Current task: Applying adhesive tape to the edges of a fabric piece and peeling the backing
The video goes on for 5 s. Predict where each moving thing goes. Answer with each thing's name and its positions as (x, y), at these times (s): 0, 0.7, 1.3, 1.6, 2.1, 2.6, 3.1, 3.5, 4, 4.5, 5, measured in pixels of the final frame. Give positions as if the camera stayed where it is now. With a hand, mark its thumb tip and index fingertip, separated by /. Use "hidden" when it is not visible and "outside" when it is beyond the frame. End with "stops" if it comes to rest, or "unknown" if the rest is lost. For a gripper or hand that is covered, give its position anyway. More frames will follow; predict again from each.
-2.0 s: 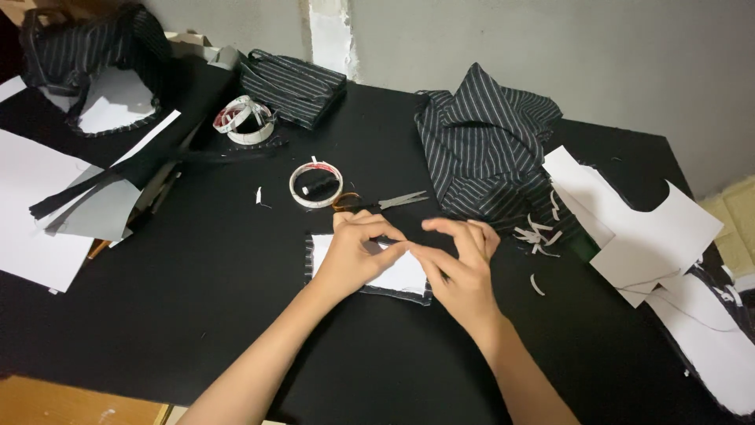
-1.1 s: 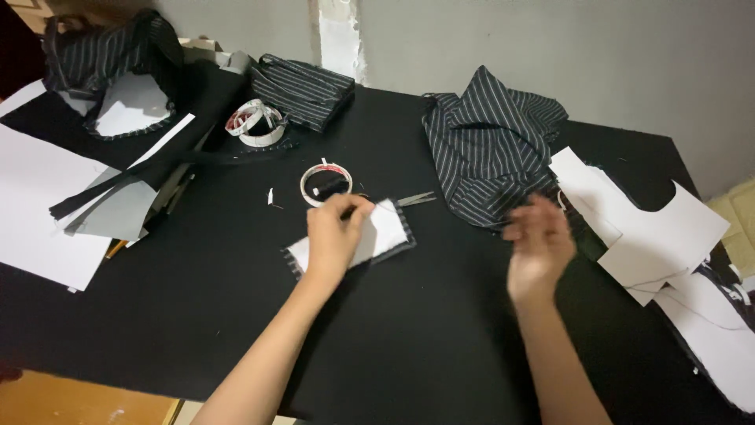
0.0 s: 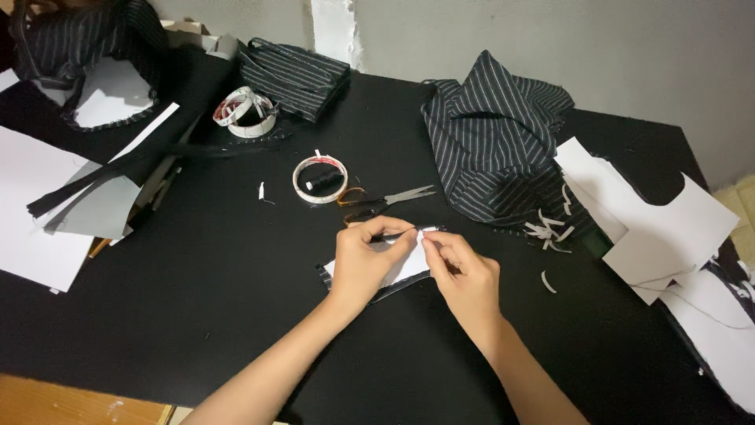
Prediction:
pinstriped fabric piece with white backing: (381, 262) (377, 258) (377, 258) (370, 250) (385, 256) (351, 239) (374, 260) (377, 260) (376, 261) (375, 272) (387, 281)
sewing needle with black thread: (420, 233) hidden hidden (415, 222) (441, 232) (437, 235) (432, 238) (429, 240) (426, 243) (425, 258) (434, 260)
left hand: (420, 235)/(416, 227) (424, 244)/(427, 248) (422, 240)/(420, 244) (410, 229)/(410, 233) (426, 240)/(426, 242) (387, 212)/(390, 220) (412, 238)/(416, 241) (417, 244)/(421, 248) (416, 246)/(421, 246) (420, 260)/(420, 261) (428, 265)/(426, 263)
right hand: (426, 244)/(422, 238) (434, 243)/(426, 241) (435, 241)/(429, 253) (476, 219)/(456, 229) (454, 229)/(445, 222) (640, 223)/(643, 219) (478, 218)/(477, 214) (439, 235)/(433, 237) (439, 239)/(432, 243) (430, 251)/(431, 260) (437, 250)/(435, 226)

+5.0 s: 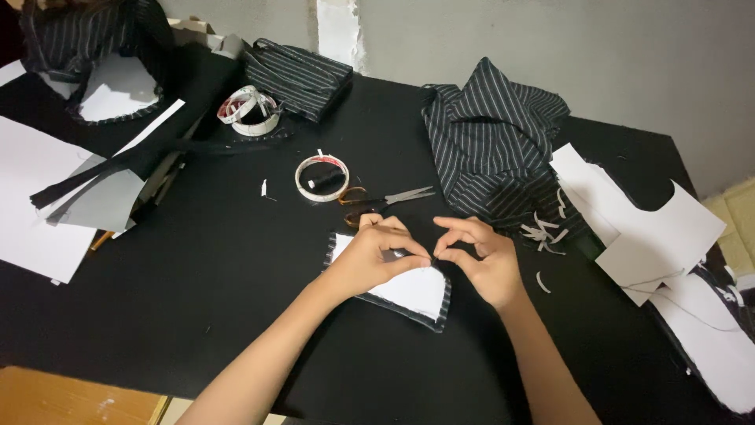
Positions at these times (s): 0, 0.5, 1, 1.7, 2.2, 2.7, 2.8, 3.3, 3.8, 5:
pinstriped fabric piece with white backing: (387, 279) (374, 269) (367, 256) (368, 245) (388, 263) (387, 259) (388, 259) (389, 267) (388, 278) (364, 250)
sewing needle with black thread: (433, 259) (441, 243) (449, 226) (432, 230) (421, 232) (421, 230) (422, 230) (423, 233) (421, 234) hidden
left hand: (427, 263)/(425, 261) (413, 247)/(411, 245) (392, 227)/(395, 227) (382, 213)/(382, 208) (416, 235)/(414, 227) (416, 234)/(416, 229) (416, 234)/(417, 231) (419, 239)/(421, 236) (416, 240)/(418, 241) (403, 228)/(406, 227)
right hand: (435, 250)/(434, 226) (446, 230)/(440, 215) (459, 227)/(453, 228) (516, 211)/(523, 194) (425, 243)/(423, 236) (428, 241)/(425, 233) (428, 240)/(425, 233) (427, 239)/(426, 234) (429, 244)/(431, 249) (560, 205)/(562, 217)

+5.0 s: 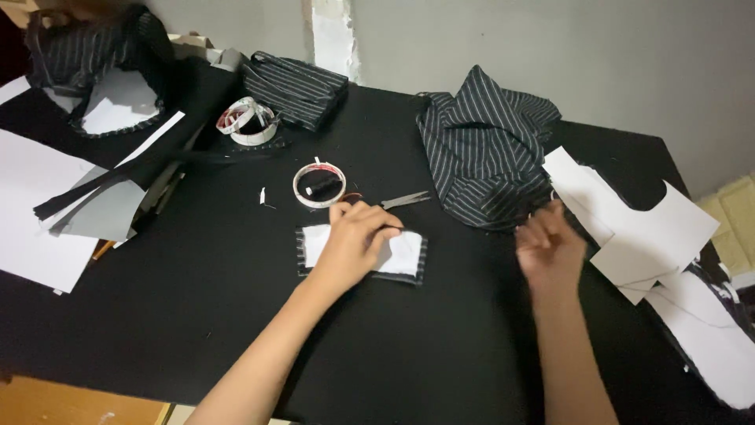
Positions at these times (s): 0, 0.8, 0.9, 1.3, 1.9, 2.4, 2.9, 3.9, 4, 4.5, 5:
pinstriped fabric piece with white backing: (361, 253) (386, 244) (386, 244) (386, 244) (380, 239) (375, 241) (388, 256) (363, 251) (349, 244) (335, 237) (376, 263)
sewing needle with black thread: hidden (431, 244) (426, 247) (425, 248) (427, 258) (423, 263) (432, 254) hidden hidden hidden (423, 238)
left hand: (398, 231)/(401, 230) (414, 241)/(423, 248) (415, 241)/(424, 247) (415, 242)/(424, 246) (412, 240)/(417, 254) (408, 239)/(406, 261) (423, 250)/(422, 254) (400, 230)/(399, 215) (379, 215)/(377, 201) (358, 204)/(354, 199) (404, 236)/(401, 227)
right hand: (553, 206)/(555, 218) (436, 241)/(437, 241) (436, 241)/(432, 242) (435, 240)/(430, 246) (441, 241)/(434, 249) (438, 251)/(430, 260) (438, 247)/(434, 244) (414, 259)/(413, 267) (418, 258)/(419, 267) (606, 213)/(606, 210) (426, 241)/(426, 240)

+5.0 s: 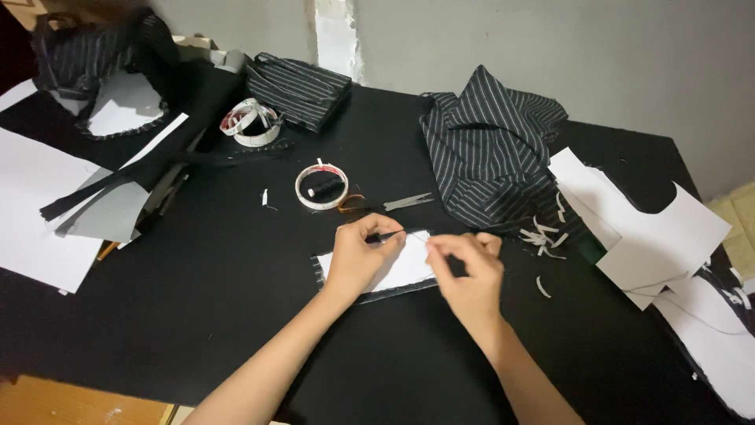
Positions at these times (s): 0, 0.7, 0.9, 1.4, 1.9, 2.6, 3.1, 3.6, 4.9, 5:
pinstriped fabric piece with white backing: (377, 266) (380, 266) (381, 266) (376, 258) (375, 254) (373, 249) (387, 259) (387, 261) (375, 253) (369, 252)
sewing needle with black thread: (425, 242) (417, 238) (416, 237) (415, 233) (413, 229) (424, 234) (431, 237) (429, 242) hidden hidden
left hand: (406, 239)/(403, 230) (409, 240)/(408, 233) (409, 241)/(407, 233) (416, 244)/(419, 243) (408, 232)/(406, 226) (406, 230)/(408, 224) (422, 250)/(425, 253) (422, 248)/(421, 246) (408, 233)/(413, 235) (402, 227)/(407, 228)
right hand: (428, 245)/(428, 243) (425, 248)/(418, 242) (424, 248)/(418, 241) (427, 249)/(422, 246) (417, 251)/(422, 253) (465, 234)/(446, 240) (437, 239)/(425, 237) (432, 245)/(426, 250) (558, 213)/(553, 213) (593, 213)/(585, 216)

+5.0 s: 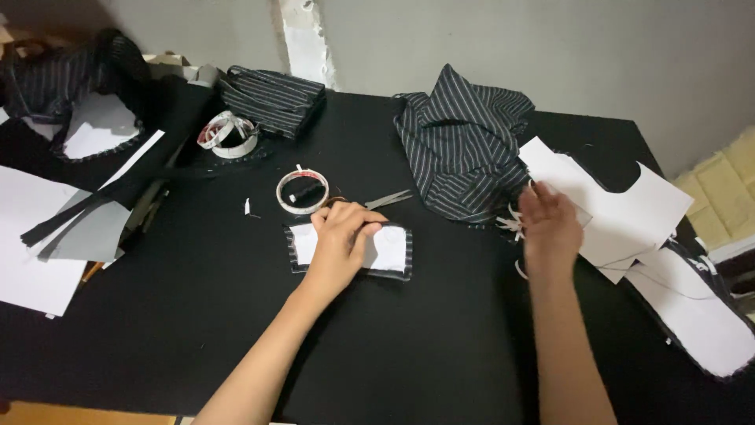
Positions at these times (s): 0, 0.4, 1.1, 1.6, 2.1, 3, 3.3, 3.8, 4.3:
pinstriped fabric piece with white backing: (349, 250) (349, 242) (376, 240) (377, 243) (367, 235) (379, 265) (377, 259) (371, 267) (301, 227)
sewing needle with black thread: hidden hidden (413, 239) (406, 244) (407, 251) (418, 256) (412, 260) (404, 243) hidden
left hand: (379, 224)/(384, 225) (376, 223)/(379, 232) (392, 236)/(398, 241) (396, 238)/(402, 244) (390, 239)/(398, 249) (411, 255)/(409, 256) (409, 256)/(405, 256) (401, 247)/(397, 247) (321, 195)/(317, 196)
right hand: (560, 196)/(553, 199) (612, 210)/(613, 215) (424, 231)/(419, 232) (419, 233)/(412, 239) (424, 235)/(415, 249) (422, 249)/(420, 216) (414, 253)/(411, 217) (405, 245)/(403, 252) (555, 199)/(558, 203)

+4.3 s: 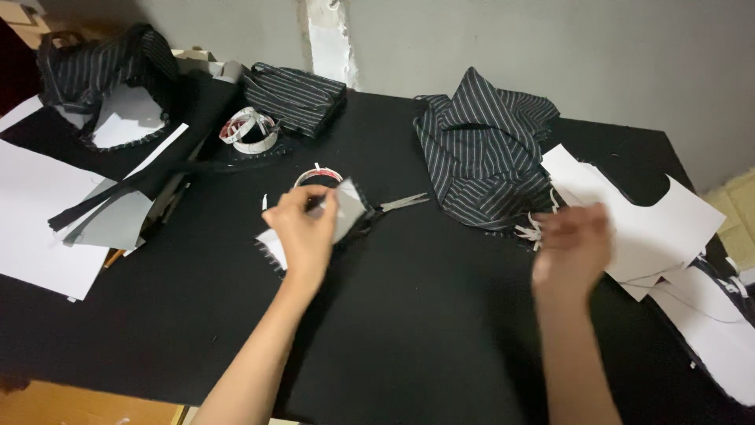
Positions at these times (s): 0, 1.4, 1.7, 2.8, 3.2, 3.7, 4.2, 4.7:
pinstriped fabric piece with white backing: (316, 227) (381, 251) (377, 247) (393, 247) (380, 254) (387, 250) (396, 246) (397, 255)
sewing needle with black thread: hidden hidden (420, 240) hidden hidden hidden (424, 253) (425, 258)
left hand: (338, 196)/(334, 196) (412, 243)/(416, 240) (414, 246)/(420, 245) (418, 248)/(412, 252) (409, 240)/(410, 242) (407, 239)/(412, 243) (414, 246)/(423, 250) (417, 251)/(427, 256)
right hand: (580, 211)/(583, 215) (423, 248)/(419, 242) (424, 247)/(422, 244) (430, 248)/(424, 249) (549, 206)/(543, 211) (536, 204)/(538, 201) (431, 247)/(427, 250) (433, 247)/(429, 253)

